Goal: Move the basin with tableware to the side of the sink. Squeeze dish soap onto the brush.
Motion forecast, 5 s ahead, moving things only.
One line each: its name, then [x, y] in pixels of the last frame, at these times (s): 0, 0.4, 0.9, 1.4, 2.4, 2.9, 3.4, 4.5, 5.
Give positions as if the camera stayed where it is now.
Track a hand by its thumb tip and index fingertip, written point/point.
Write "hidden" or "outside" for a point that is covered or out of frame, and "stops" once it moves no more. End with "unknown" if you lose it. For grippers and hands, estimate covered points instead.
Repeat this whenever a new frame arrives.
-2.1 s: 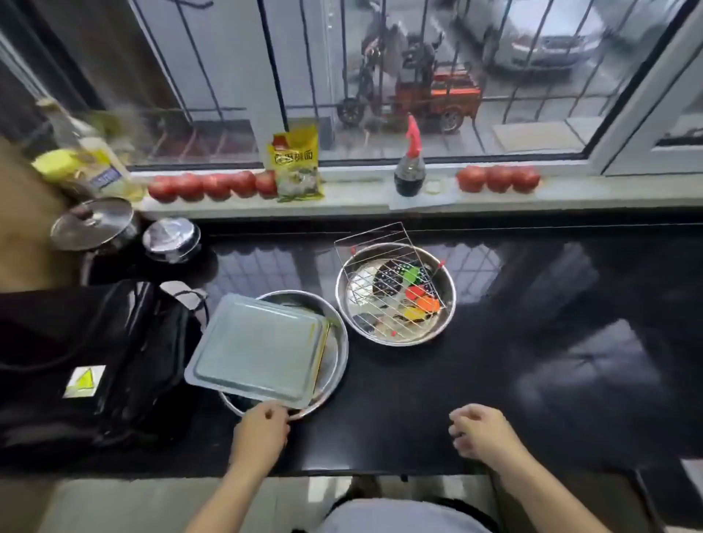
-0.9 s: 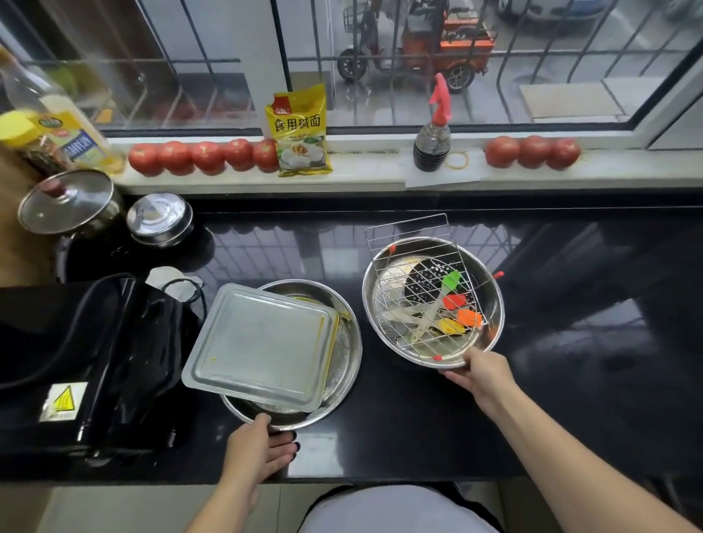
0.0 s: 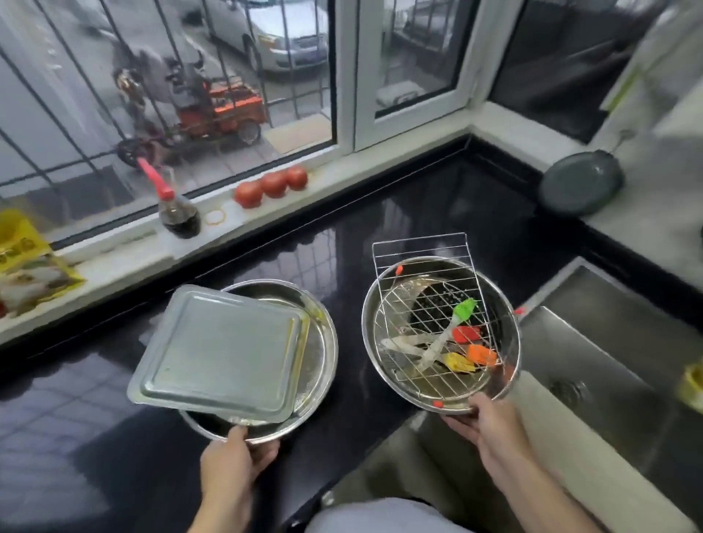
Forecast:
steel basin with rectangular trays: [255, 360] [430, 306] [465, 249] [489, 226] [524, 244] stops
steel basin with colorful utensils: [442, 334] [623, 362] [621, 345] [582, 317] [513, 328] [458, 304] [468, 296] stops
round wire grill rack with red feet: [439, 335] [620, 360] [618, 343] [579, 314] [512, 325] [459, 301] [469, 290] stops
left hand: [247, 431]/[259, 426] [416, 354]/[417, 356] [447, 281]/[449, 284] [473, 249]/[473, 258] [463, 284]/[473, 295] [409, 284]/[424, 273] [446, 249]/[455, 243] [653, 380]/[666, 392] outside
right hand: [468, 402]/[459, 391] [652, 437]/[636, 433] [640, 408]/[630, 403] [597, 370]/[593, 360] [541, 380]/[539, 372] [484, 344]/[476, 340] [533, 339]/[527, 341] outside/[694, 386] outside

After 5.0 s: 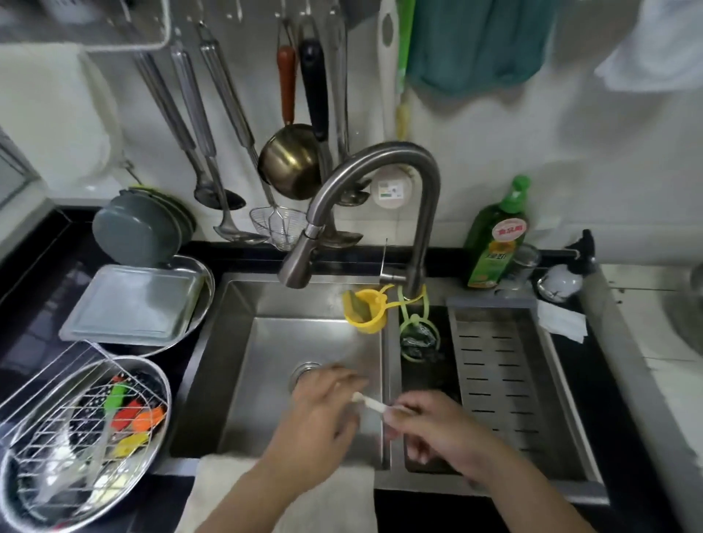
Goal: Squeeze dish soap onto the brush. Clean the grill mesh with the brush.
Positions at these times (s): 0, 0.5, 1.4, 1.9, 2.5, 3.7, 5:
white cleaning brush: [377, 406] [457, 309] [508, 247] [509, 245] [454, 310] [283, 390] [237, 409]
left hand: [356, 407]/[367, 388] [464, 290]/[474, 308] [505, 236]/[523, 239] [507, 233]/[524, 236] [456, 299]/[468, 301] [273, 370]/[287, 365] outside
right hand: [387, 416]/[386, 427] [534, 257]/[534, 269] [518, 179]/[538, 187] [511, 183]/[531, 186] [527, 183]/[518, 195] [365, 310]/[363, 322] [241, 431]/[238, 441]

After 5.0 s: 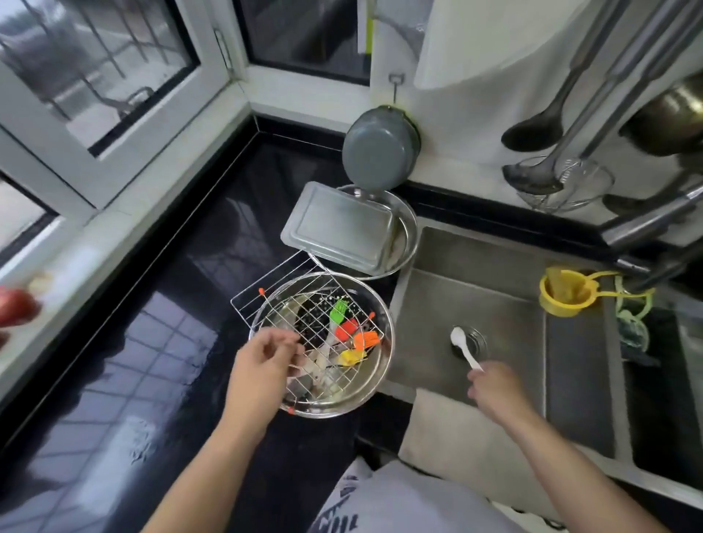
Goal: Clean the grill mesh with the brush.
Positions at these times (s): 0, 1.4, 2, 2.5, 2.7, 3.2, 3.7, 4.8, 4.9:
round wire grill rack with red feet: [319, 341] [312, 308] [453, 319] [486, 355] [483, 354] [486, 341] [466, 348] [456, 350] [458, 344]
white cleaning brush: [470, 356] [486, 357] [573, 322] [549, 300] [514, 307] [491, 309] [512, 308] [525, 316] [521, 314]
left hand: [289, 342]/[298, 341] [242, 266]/[259, 275] [427, 304]/[440, 290] [469, 309]/[485, 304] [469, 308]/[487, 306] [460, 299]/[483, 301] [442, 302]/[460, 307] [433, 307]/[447, 310] [434, 303]/[451, 306]
right hand: [473, 378]/[469, 386] [493, 383]/[481, 385] [597, 363]/[585, 326] [569, 331]/[555, 279] [546, 340]/[521, 290] [527, 353]/[505, 287] [545, 346]/[520, 293] [554, 354]/[536, 302] [554, 351]/[536, 298]

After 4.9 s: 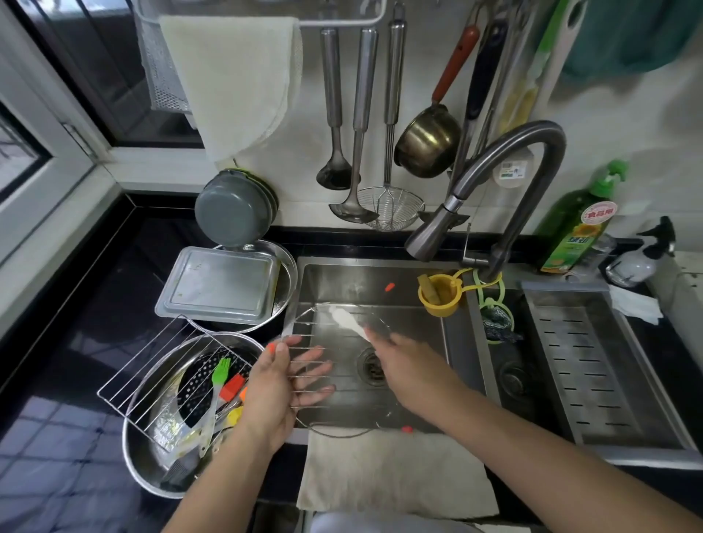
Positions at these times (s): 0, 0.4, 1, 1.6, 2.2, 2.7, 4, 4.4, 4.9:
round wire grill rack with red feet: [343, 370] [334, 377] [326, 363] [333, 359] [354, 337] [342, 339] [350, 338] [337, 336] [328, 335]
white cleaning brush: [361, 332] [380, 327] [402, 310] [398, 316] [328, 330] [342, 327] [323, 346] [366, 337] [348, 340]
left hand: [280, 343]/[301, 341] [271, 344]/[294, 341] [254, 344]/[277, 339] [258, 332]/[280, 335] [296, 337]/[311, 318] [285, 340]/[296, 320] [289, 338]/[304, 320] [282, 335]/[295, 316] [273, 337]/[291, 320]
right hand: [395, 358]/[370, 314] [417, 363]/[386, 313] [419, 329]/[405, 303] [418, 336]/[402, 307] [347, 363]/[333, 315] [353, 366]/[344, 317] [350, 380]/[330, 328] [379, 379]/[370, 324] [363, 381]/[356, 323]

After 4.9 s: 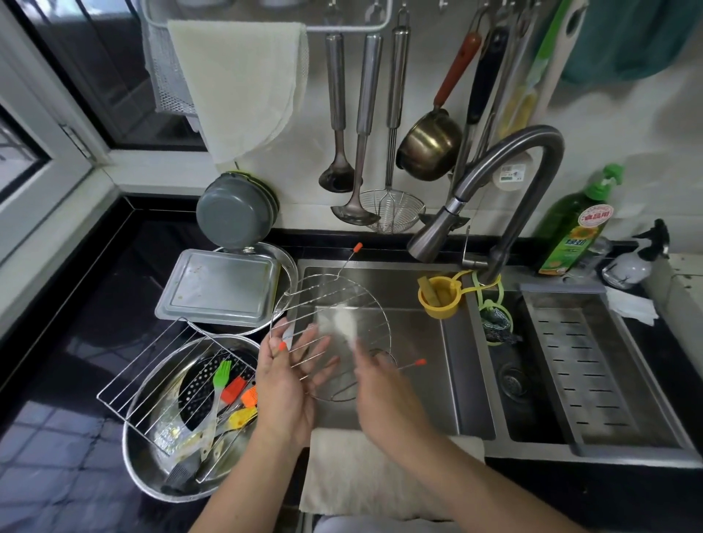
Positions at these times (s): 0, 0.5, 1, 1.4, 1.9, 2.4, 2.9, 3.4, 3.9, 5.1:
round wire grill rack with red feet: [332, 336] [318, 340] [328, 321] [337, 325] [327, 321] [325, 321] [316, 313] [316, 318] [312, 319] [311, 332]
white cleaning brush: [351, 341] [401, 316] [373, 309] [308, 363] [340, 346] [364, 339] [347, 350] [339, 370] [345, 385] [384, 368]
left hand: [277, 338]/[294, 321] [250, 336]/[272, 322] [270, 333]/[289, 316] [274, 334]/[291, 316] [271, 331]/[284, 309] [271, 334]/[282, 310] [265, 333]/[278, 309] [262, 337]/[274, 314] [258, 340]/[274, 319] [240, 329]/[263, 331]
right hand: [367, 382]/[359, 324] [423, 329]/[403, 300] [374, 349]/[379, 299] [333, 412]/[306, 355] [363, 383]/[342, 332] [382, 372]/[366, 324] [373, 374]/[353, 331] [367, 391]/[347, 349] [376, 411]/[352, 366] [415, 378]/[390, 347]

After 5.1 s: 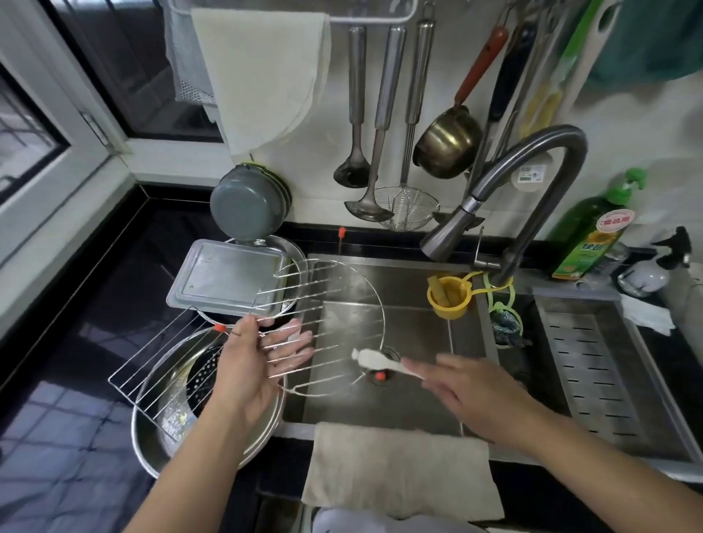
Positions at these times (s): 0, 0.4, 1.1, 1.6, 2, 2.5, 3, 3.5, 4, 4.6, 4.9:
round wire grill rack with red feet: [321, 326] [330, 339] [334, 328] [326, 317] [331, 329] [355, 326] [351, 330] [348, 348] [353, 351] [343, 365] [340, 372]
white cleaning brush: [393, 366] [392, 363] [409, 323] [436, 316] [373, 353] [341, 362] [336, 359] [335, 351] [397, 309] [433, 315] [395, 367]
left hand: [251, 320]/[274, 324] [257, 323]/[280, 327] [266, 313]/[289, 318] [256, 318]/[282, 320] [285, 339]/[309, 339] [292, 334]/[319, 326] [307, 333]/[325, 319] [329, 348]/[336, 321] [334, 341]/[344, 354] [302, 433]/[324, 421] [307, 424]/[318, 432]
right hand: [424, 377]/[400, 345] [419, 380]/[396, 351] [428, 349]/[415, 318] [446, 337]/[436, 310] [391, 386]/[384, 338] [367, 392]/[353, 344] [354, 384]/[338, 351] [352, 377]/[335, 346] [427, 334]/[401, 307] [428, 339]/[433, 361] [413, 380]/[400, 355]

